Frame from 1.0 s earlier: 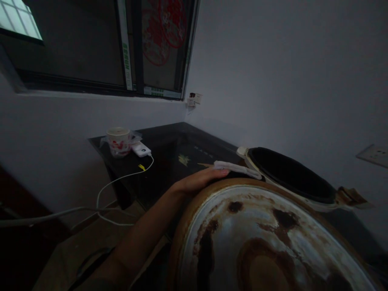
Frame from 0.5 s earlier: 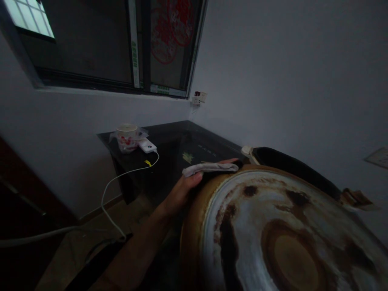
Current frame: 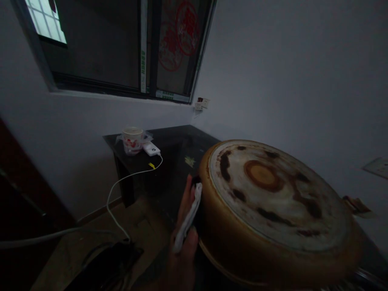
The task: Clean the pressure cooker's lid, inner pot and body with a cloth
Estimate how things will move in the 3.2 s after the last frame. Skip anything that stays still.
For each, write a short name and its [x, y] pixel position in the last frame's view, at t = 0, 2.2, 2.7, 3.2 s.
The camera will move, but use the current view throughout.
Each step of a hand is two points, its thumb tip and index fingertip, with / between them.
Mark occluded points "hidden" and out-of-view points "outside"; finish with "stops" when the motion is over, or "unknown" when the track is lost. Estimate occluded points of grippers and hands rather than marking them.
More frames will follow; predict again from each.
golden inner pot: [276, 214] [225, 228] [221, 198] [218, 181]
black and gray cloth: [190, 215] [204, 158] [167, 180] [221, 223]
left hand: [196, 227]/[203, 199] [203, 160]/[210, 167] [173, 182]/[178, 174] [225, 242]/[235, 216]
right hand: [247, 230]/[250, 227] [278, 272]/[262, 245] [269, 220]/[254, 203] [250, 202]/[234, 190]

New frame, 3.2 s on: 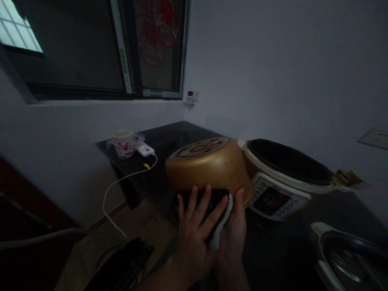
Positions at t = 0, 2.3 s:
golden inner pot: [209, 172] [223, 182]
black and gray cloth: [212, 212] [203, 198]
left hand: [218, 230]/[224, 203] [200, 200]/[216, 187]
right hand: [240, 188]/[227, 179] [245, 202]/[238, 189]

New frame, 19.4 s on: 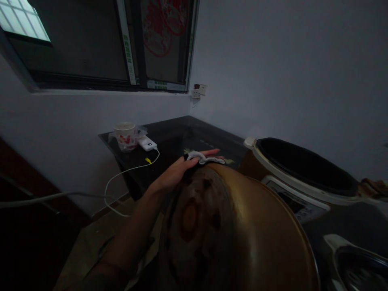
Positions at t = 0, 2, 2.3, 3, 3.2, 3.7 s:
golden inner pot: hidden hidden hidden [203, 174] [204, 168] [197, 166]
black and gray cloth: [201, 159] [174, 154] [179, 157] [148, 188] [162, 192] [165, 191]
left hand: [204, 157]/[218, 150] [171, 151]/[188, 150] [173, 155]/[186, 153] [150, 186]/[156, 171] [167, 190]/[170, 174] [170, 190]/[171, 174]

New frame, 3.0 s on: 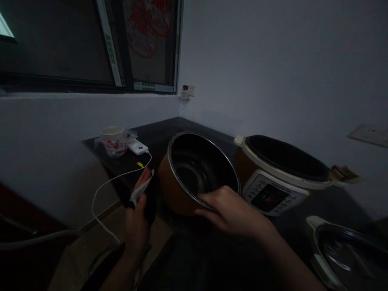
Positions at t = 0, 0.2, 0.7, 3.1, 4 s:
golden inner pot: [197, 174] [198, 167] [190, 166] [179, 172] [179, 172]
black and gray cloth: [143, 192] [158, 195] [161, 193] hidden hidden
left hand: [145, 190]/[150, 174] [163, 192]/[165, 176] [166, 192]/[165, 176] unknown
right hand: [196, 212]/[200, 213] [197, 199]/[200, 196] [195, 193]/[192, 187] unknown

